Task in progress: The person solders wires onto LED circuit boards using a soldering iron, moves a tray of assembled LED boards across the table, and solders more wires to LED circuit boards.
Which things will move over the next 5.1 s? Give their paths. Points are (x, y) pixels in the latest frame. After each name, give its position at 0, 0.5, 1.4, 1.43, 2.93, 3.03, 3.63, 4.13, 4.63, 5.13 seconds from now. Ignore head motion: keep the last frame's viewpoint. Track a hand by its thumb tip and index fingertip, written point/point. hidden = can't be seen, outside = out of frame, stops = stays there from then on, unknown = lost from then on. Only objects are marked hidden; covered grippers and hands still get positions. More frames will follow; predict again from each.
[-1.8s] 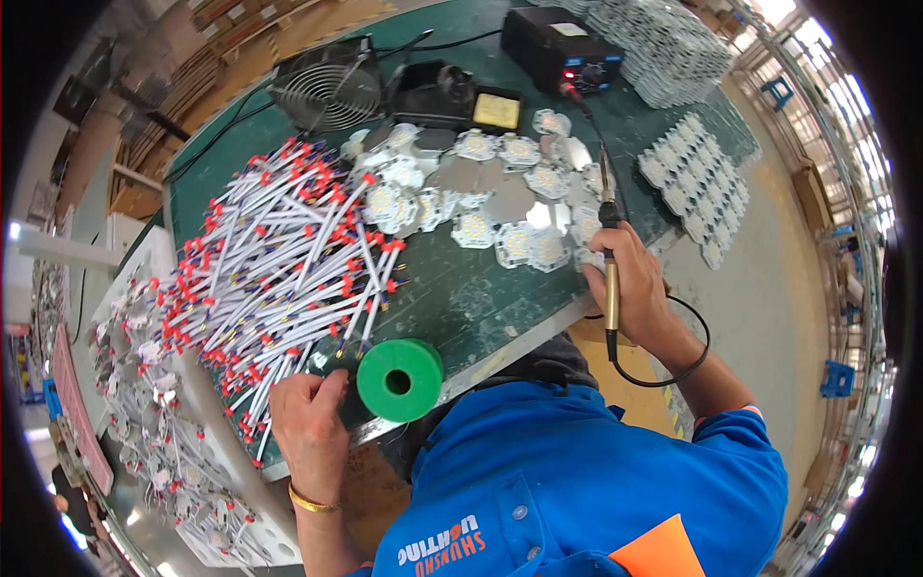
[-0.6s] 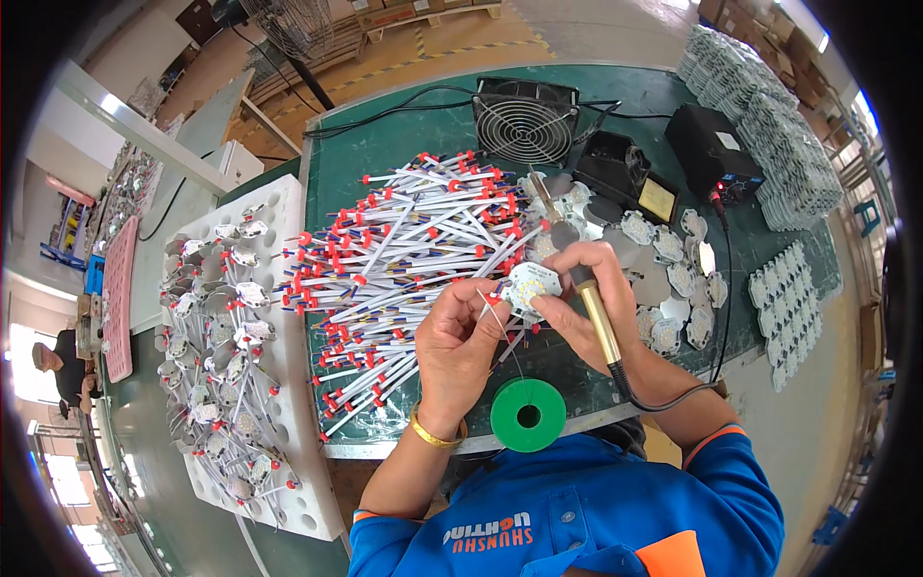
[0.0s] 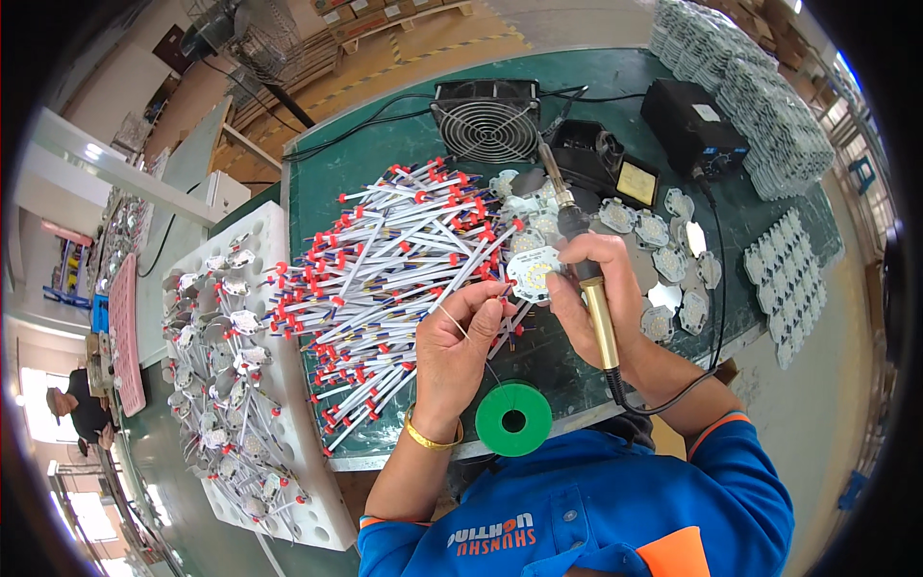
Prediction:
soldering iron with gold handle: (587, 268) (585, 275) (582, 285) (581, 282) (569, 301) (576, 288) (596, 353) (575, 354) (569, 351) (563, 366)
white LED circuit board: (535, 273) (531, 275) (534, 282) (533, 283) (519, 312) (506, 301) (439, 273) stops
white wire with red plug: (505, 293) (503, 305) (505, 315) (505, 316) (493, 334) (483, 326) (439, 309) stops
left hand: (497, 302)/(503, 284) (501, 313)/(503, 296) (502, 315)/(507, 298) (502, 315)/(507, 298) (512, 335)/(507, 337) (497, 324)/(493, 328) (443, 308)/(447, 307) (442, 307)/(446, 310) (442, 307)/(443, 304) (442, 305)/(441, 296)
right hand: (556, 277)/(571, 254) (555, 279)/(568, 258) (556, 283)/(562, 272) (554, 283)/(560, 270) (541, 313)/(548, 294) (545, 309)/(552, 285) (602, 367)/(579, 365) (582, 374)/(557, 363) (577, 366)/(554, 350) (565, 368)/(539, 364)

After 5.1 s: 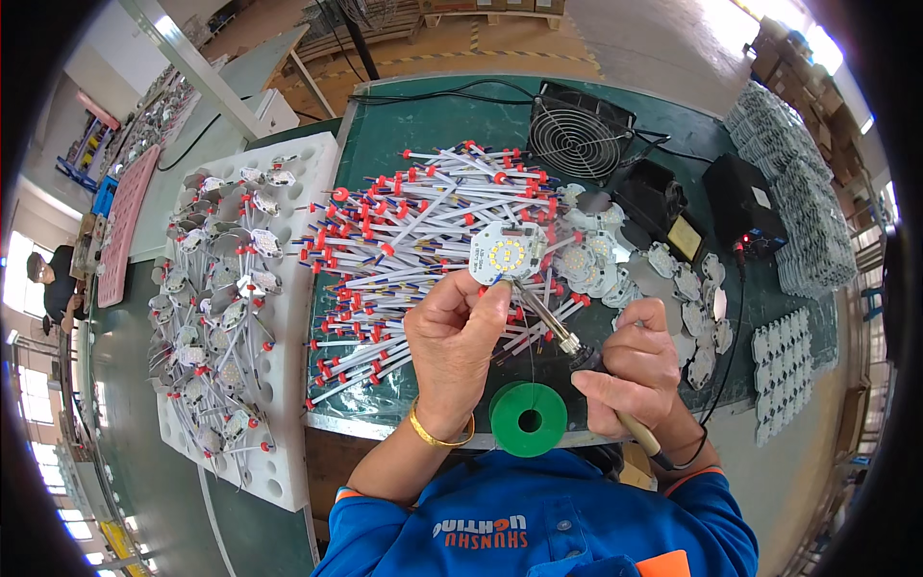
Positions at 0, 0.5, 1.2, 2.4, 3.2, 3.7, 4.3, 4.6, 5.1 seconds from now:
soldering iron with gold handle: (600, 378) (635, 371) (616, 326) (636, 332) (625, 372) (620, 372) (611, 376) (627, 365) (609, 321)
white LED circuit board: (506, 254) (505, 253) (576, 316) (546, 311) (539, 300) (538, 299) (533, 293) (530, 297) (569, 318)
white wire with red plug: (493, 287) (495, 285) (540, 318) (515, 307) (502, 300) (502, 300) (496, 299) (500, 294) (545, 311)
left hand: (502, 286)/(503, 277) (499, 286)/(501, 293) (554, 327)/(551, 289) (521, 316)/(523, 300) (511, 306)/(509, 294) (513, 307)/(510, 294) (507, 305)/(505, 287) (504, 300)/(506, 285) (544, 313)/(548, 306)
right hand: (597, 381)/(584, 370) (634, 388)/(622, 368) (589, 326)/(603, 318) (599, 362)/(625, 338) (620, 385)/(614, 377) (613, 376)/(608, 376) (602, 380)/(595, 377) (620, 371)/(615, 367) (579, 331)/(602, 310)

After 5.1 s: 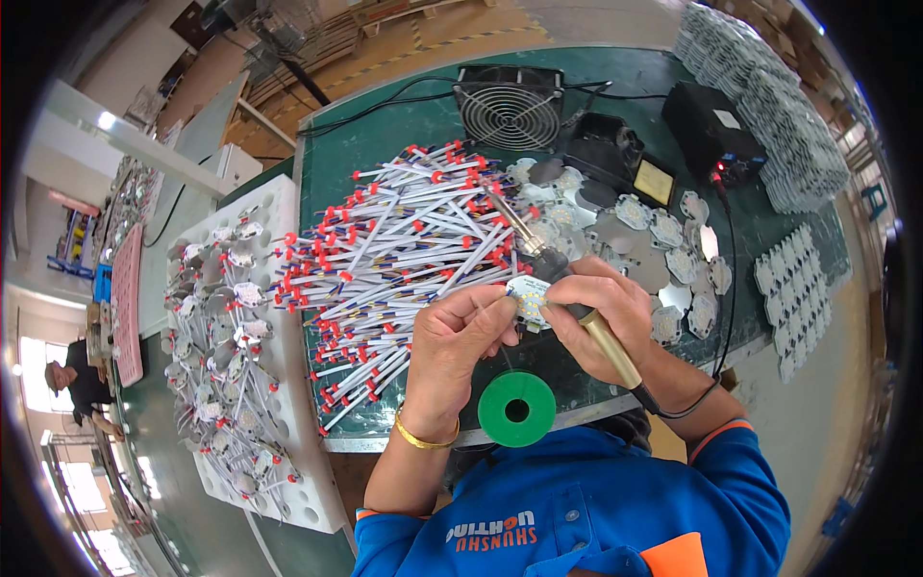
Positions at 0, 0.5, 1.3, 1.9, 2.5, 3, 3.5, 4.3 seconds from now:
soldering iron with gold handle: (571, 296) (582, 305) (698, 312) (676, 320) (668, 275) (629, 278) (579, 259) (602, 269)
white LED circuit board: (531, 301) (538, 321) (382, 306) hidden hidden hidden hidden (430, 293)
white LED circuit board: hidden hidden (665, 328) (646, 311) (638, 295) (581, 299) (533, 302) (546, 272)
white LED circuit board: hidden hidden (615, 290) (615, 290) (553, 277) (498, 254) stops
white wire with red plug: (506, 300) (506, 317) (420, 320) hidden hidden (406, 290) (453, 298) (452, 304)
white wire with red plug: hidden hidden hidden (481, 295) (467, 282) (454, 268) (507, 283) (520, 298)
left hand: (504, 303)/(511, 294) (502, 313)/(507, 299) (392, 298)/(442, 313) (520, 293)/(523, 294) (543, 287)/(537, 265) (440, 277)/(467, 256) (511, 296)/(516, 274) (509, 296)/(526, 290)
right hand: (545, 312)/(556, 288) (562, 321)/(564, 306) (670, 315)/(684, 301) (660, 336)/(670, 316) (643, 280)/(653, 268) (590, 296)/(609, 269) (538, 277)/(552, 253) (561, 269)/(584, 247)

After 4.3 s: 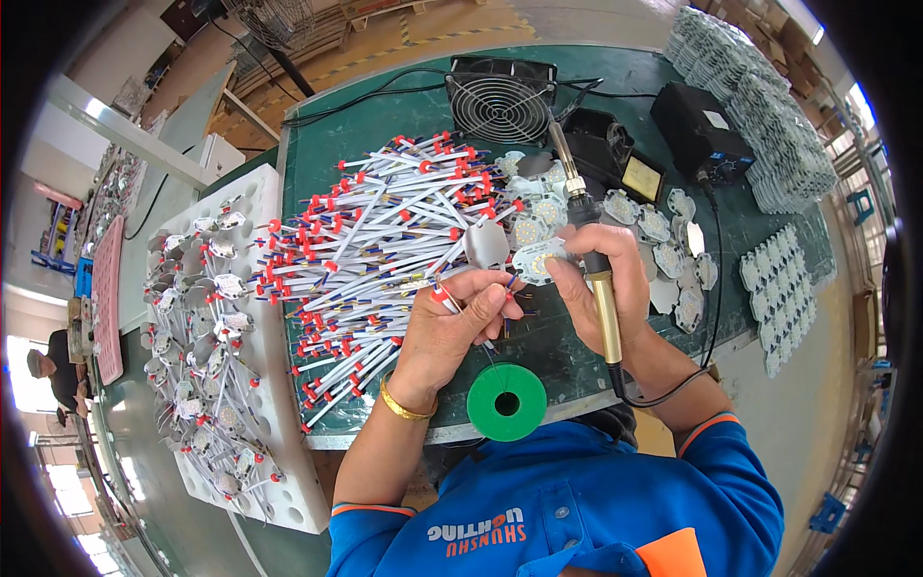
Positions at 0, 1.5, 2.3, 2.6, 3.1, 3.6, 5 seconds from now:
soldering iron with gold handle: (596, 260) (579, 275) (619, 307) (606, 350) (583, 348) (575, 348) (578, 271)
white LED circuit board: (418, 283) (413, 313) hidden hidden hidden hidden (434, 290)
white LED circuit board: (539, 261) (528, 285) (440, 245) (433, 249) (433, 254) (436, 255) (538, 290)
white wire with red plug: (440, 294) (445, 305) (375, 307) (373, 315) (372, 322) (375, 323) (457, 302)
white wire with red plug: (511, 288) (505, 305) (433, 278) (431, 282) (431, 287) (436, 287) (515, 307)
left hand: (499, 287)/(515, 281) (513, 310)/(513, 295) (437, 278)/(440, 296) (436, 283)/(437, 301) (436, 286)/(433, 312) (438, 286)/(433, 310) (521, 310)/(520, 312)
right hand: (554, 259)/(578, 236) (543, 286)/(553, 263) (624, 369)/(595, 292) (611, 395)/(591, 355) (578, 377)/(563, 351) (566, 365)/(555, 354) (546, 281)/(557, 262)

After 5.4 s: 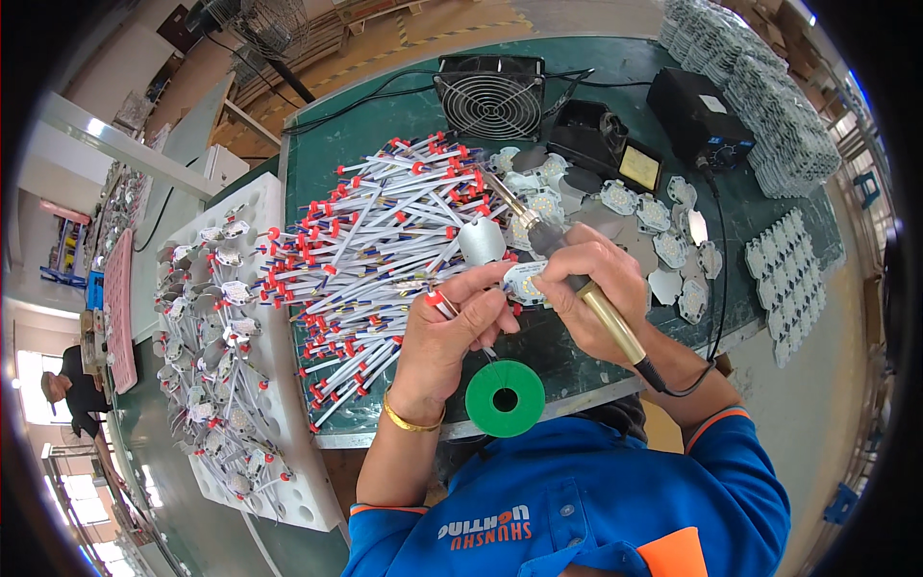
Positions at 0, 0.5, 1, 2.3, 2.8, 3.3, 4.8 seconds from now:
soldering iron with gold handle: (575, 277) (579, 286) (582, 285) (578, 340) (579, 341) (572, 340) (572, 276)
white LED circuit board: (412, 284) (393, 298) (375, 312) (352, 319) (351, 321) (349, 322) (427, 286)
white LED circuit board: (528, 283) (532, 284) (499, 289) (478, 293) (478, 295) (473, 292) (526, 308)
white wire with red plug: (436, 299) (420, 307) (405, 316) (386, 323) (386, 324) (384, 325) (450, 299)
white wire with red plug: (505, 290) (488, 290) (471, 291) (448, 291) (447, 289) (442, 290) (500, 313)
right hand: (542, 283)/(553, 274) (542, 285)/(559, 283) (552, 310)/(562, 285) (576, 347)/(559, 352) (580, 348)/(563, 356) (571, 343)/(553, 350) (544, 304)/(556, 283)

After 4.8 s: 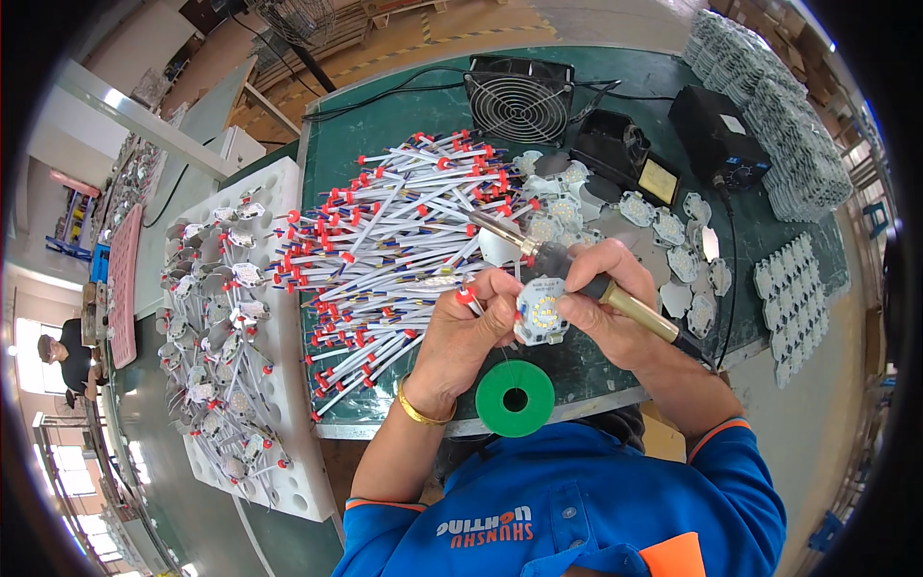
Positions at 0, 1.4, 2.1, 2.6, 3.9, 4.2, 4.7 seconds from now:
soldering iron with gold handle: (588, 281) (574, 252) (597, 259) (601, 266) (599, 278) (595, 261) (587, 270)
white LED circuit board: (444, 281) (450, 190) (383, 249) (430, 272) (426, 271) (428, 275) (440, 282)
white LED circuit board: (541, 310) (466, 175) (462, 221) (460, 258) (456, 255) (457, 264) (472, 264)
white LED circuit board: (499, 244) (544, 238) (542, 256) (543, 264) (545, 267) (540, 266) (532, 279)
white wire with red plug: (466, 296) hidden (403, 254) (451, 284) (449, 284) (456, 296) (461, 303)
white wire with red plug: (515, 313) (466, 209) (421, 239) (476, 271) (470, 268) (479, 278) (483, 289)
white wire with red plug: hidden hidden (448, 251) (509, 293) (504, 290) (511, 291) (511, 301)
left hand: (511, 294)/(525, 294) (488, 213)/(486, 197) (436, 249)/(452, 235) (499, 294)/(511, 284) (497, 290)/(505, 277) (508, 295)/(511, 285) (514, 310)/(505, 297)
right hand: (560, 306)/(573, 287) (556, 244)/(560, 228) (556, 258)/(580, 238) (558, 261)/(584, 244) (559, 276)/(577, 262) (556, 265)/(575, 243) (551, 281)/(561, 258)

